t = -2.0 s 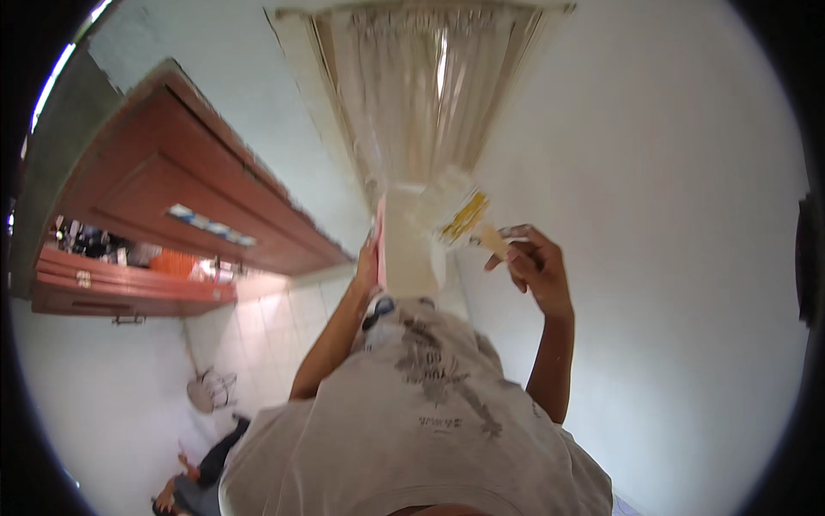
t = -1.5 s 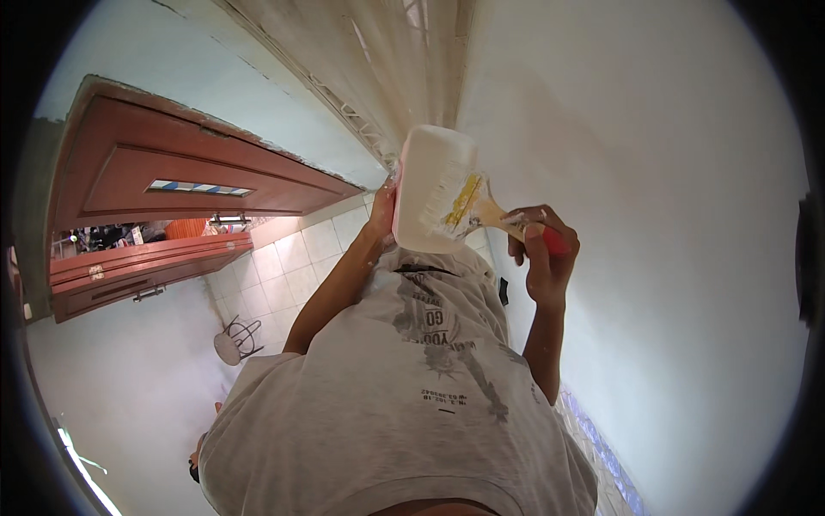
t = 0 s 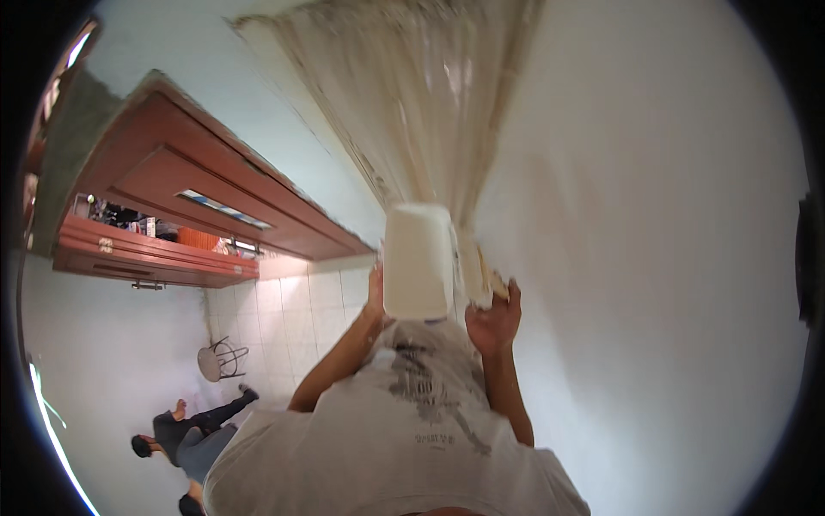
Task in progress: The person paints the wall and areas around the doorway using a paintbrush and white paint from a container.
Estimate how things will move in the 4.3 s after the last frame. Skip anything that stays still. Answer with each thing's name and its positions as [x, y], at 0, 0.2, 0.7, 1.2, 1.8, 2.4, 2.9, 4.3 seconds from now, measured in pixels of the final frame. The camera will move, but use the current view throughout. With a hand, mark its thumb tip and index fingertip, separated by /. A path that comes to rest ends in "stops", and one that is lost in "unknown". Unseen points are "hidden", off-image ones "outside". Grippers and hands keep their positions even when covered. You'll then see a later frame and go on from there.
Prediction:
white and pink rectangular paint container: [418, 261] [396, 257] hidden hidden hidden [317, 264] [300, 266] [312, 262]
wide paintbrush with red-tipped wooden handle: [486, 279] [472, 268] [303, 87] hidden hidden [124, 30] [124, 11] hidden
left hand: [382, 256]/[411, 247] [363, 257]/[389, 246] unknown
right hand: [516, 278]/[497, 272] [503, 248]/[482, 248] [328, 83]/[332, 54] unknown

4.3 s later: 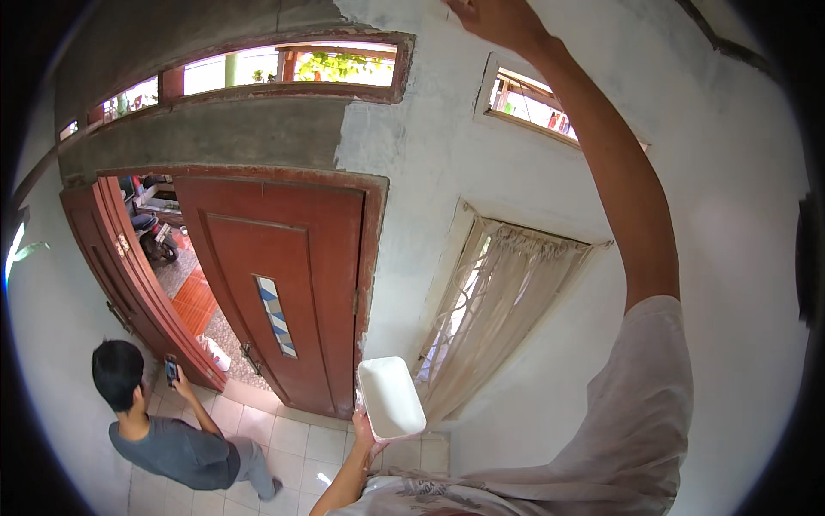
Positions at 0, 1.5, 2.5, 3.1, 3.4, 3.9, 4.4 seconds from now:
white and pink rectangular paint container: [391, 399] [497, 430] [489, 406] [444, 406] [417, 399] [397, 412] hidden
wide paintbrush with red-tipped wooden handle: [454, 8] [540, 424] [530, 414] [520, 365] [515, 278] [459, 79] [419, 157]
left hand: [360, 399]/[381, 390] [483, 411]/[496, 414] [469, 398]/[485, 395] [417, 405]/[434, 402] [395, 404]/[411, 396] [371, 413]/[388, 405] unknown
right hand: [452, 7]/[455, 7] [553, 421]/[550, 423] [556, 413]/[550, 411] [544, 371]/[539, 368] [536, 283]/[541, 270] [474, 100]/[462, 93] [429, 167]/[422, 165]

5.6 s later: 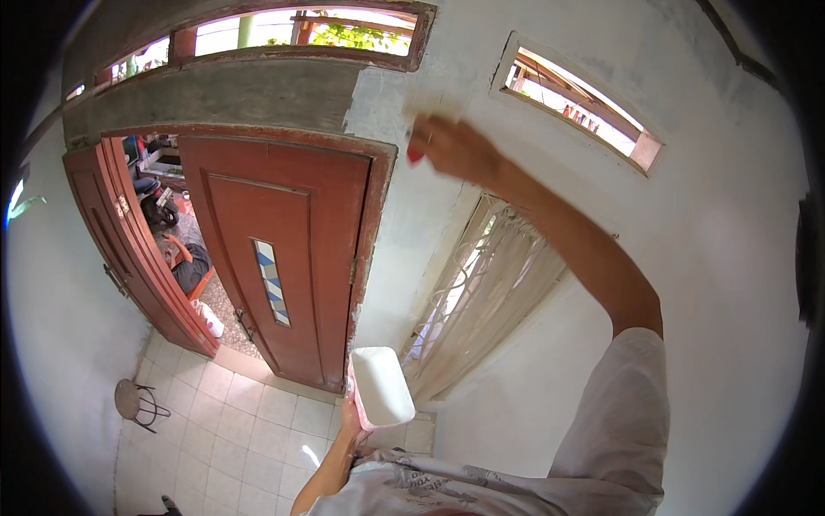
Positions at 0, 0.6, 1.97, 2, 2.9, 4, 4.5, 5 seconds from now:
white and pink rectangular paint container: [380, 388] [377, 382] [378, 382] [379, 383] [387, 377] [383, 396] [395, 402] [384, 397]
wide paintbrush with red-tipped wooden handle: [423, 126] [465, 2] outside outside hidden [417, 393] [418, 395] [428, 397]
left hand: [351, 384]/[371, 376] [347, 377]/[368, 370] [350, 378]/[370, 371] [350, 378]/[370, 371] [357, 370]/[381, 366] [357, 390]/[375, 387] [366, 391]/[385, 388] [353, 392]/[374, 389]
right hand: [430, 142]/[420, 140] [465, 25]/[464, 25] outside outside outside [440, 383]/[438, 387] [433, 385]/[433, 389] [458, 386]/[455, 387]

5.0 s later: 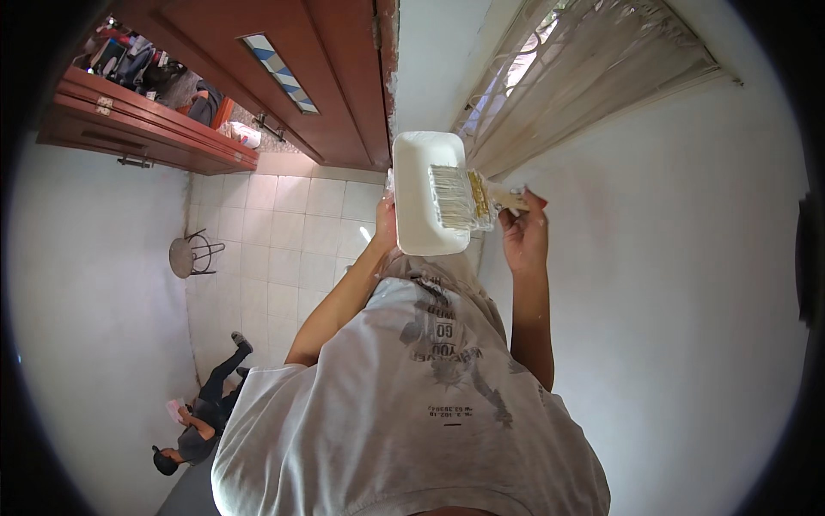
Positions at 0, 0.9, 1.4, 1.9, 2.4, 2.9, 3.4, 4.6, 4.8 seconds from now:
white and pink rectangular paint container: [431, 192] [421, 183] [412, 184] [416, 175] [427, 176] [421, 172] [411, 174] [416, 163] [417, 165]
wide paintbrush with red-tipped wooden handle: [486, 199] [592, 37] hidden outside hidden hidden hidden outside hidden
left hand: [391, 189]/[418, 181] [384, 180]/[409, 173] [373, 181]/[403, 169] [378, 173]/[406, 160] [390, 172]/[417, 162] [383, 167]/[412, 158] [376, 172]/[403, 160] [381, 159]/[409, 149] [377, 162]/[406, 152]
right hand: [527, 190]/[522, 190] [649, 76]/[646, 59] unknown

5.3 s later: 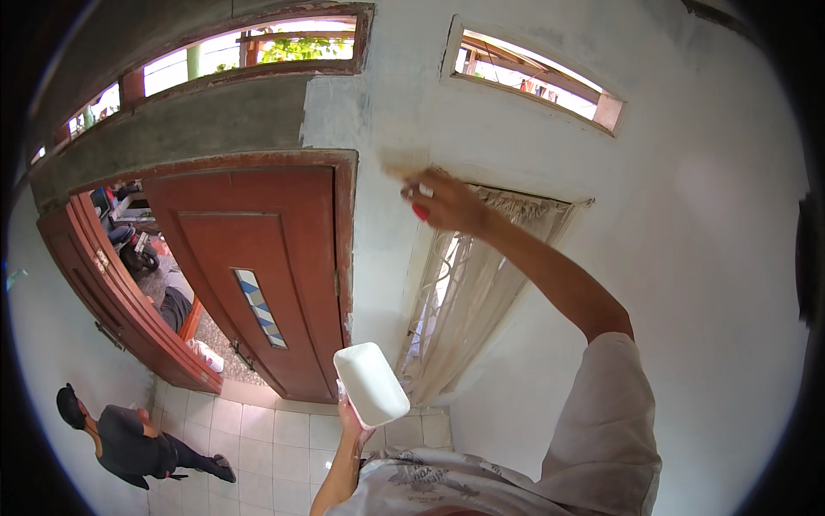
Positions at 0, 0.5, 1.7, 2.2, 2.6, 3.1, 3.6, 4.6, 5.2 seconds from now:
wide paintbrush with red-tipped wooden handle: [411, 182] hidden [428, 45] [422, 79] [427, 32] [460, 164] [491, 24] hidden [426, 321]
right hand: [416, 202]/[407, 195] outside [426, 71]/[417, 59] [417, 95]/[418, 85] [427, 55]/[425, 45] [475, 161]/[475, 164] [497, 15]/[501, 35] outside [451, 315]/[447, 317]

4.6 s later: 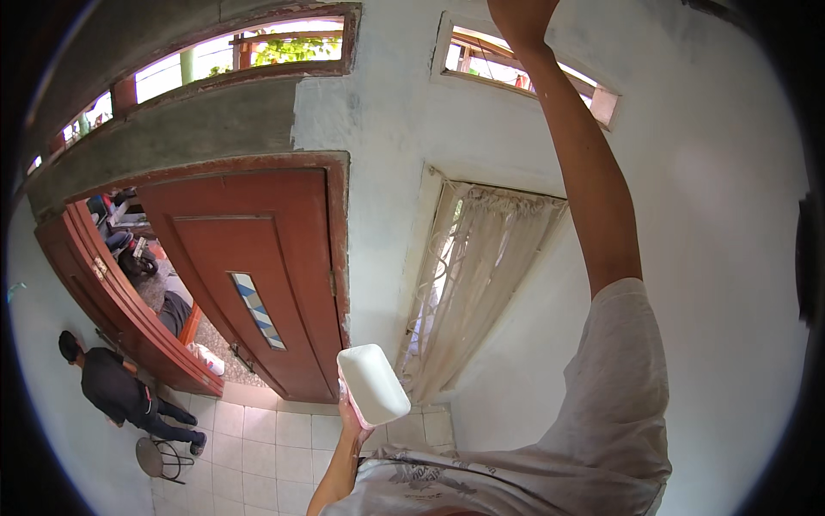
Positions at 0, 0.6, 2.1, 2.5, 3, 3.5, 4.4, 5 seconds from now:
white and pink rectangular paint container: [373, 386] [375, 384] [430, 365] [413, 367] [362, 342] [360, 355] [369, 361] [369, 363]
wide paintbrush with red-tipped wooden handle: hidden [426, 319] [466, 368] [463, 348] [443, 93] [419, 12] [414, 16] [413, 106]
left hand: [342, 383]/[364, 374] [345, 381]/[363, 374] [409, 356]/[425, 350] [384, 359]/[402, 357] [333, 343]/[356, 333] [326, 357]/[349, 346] [334, 362]/[356, 351] [337, 363]/[358, 351]
right hand: outside [451, 312]/[448, 315] [496, 385]/[485, 382] [483, 370]/[474, 353] [473, 113]/[469, 90] [446, 21]/[450, 9] [441, 26]/[441, 14] [444, 117]/[432, 106]

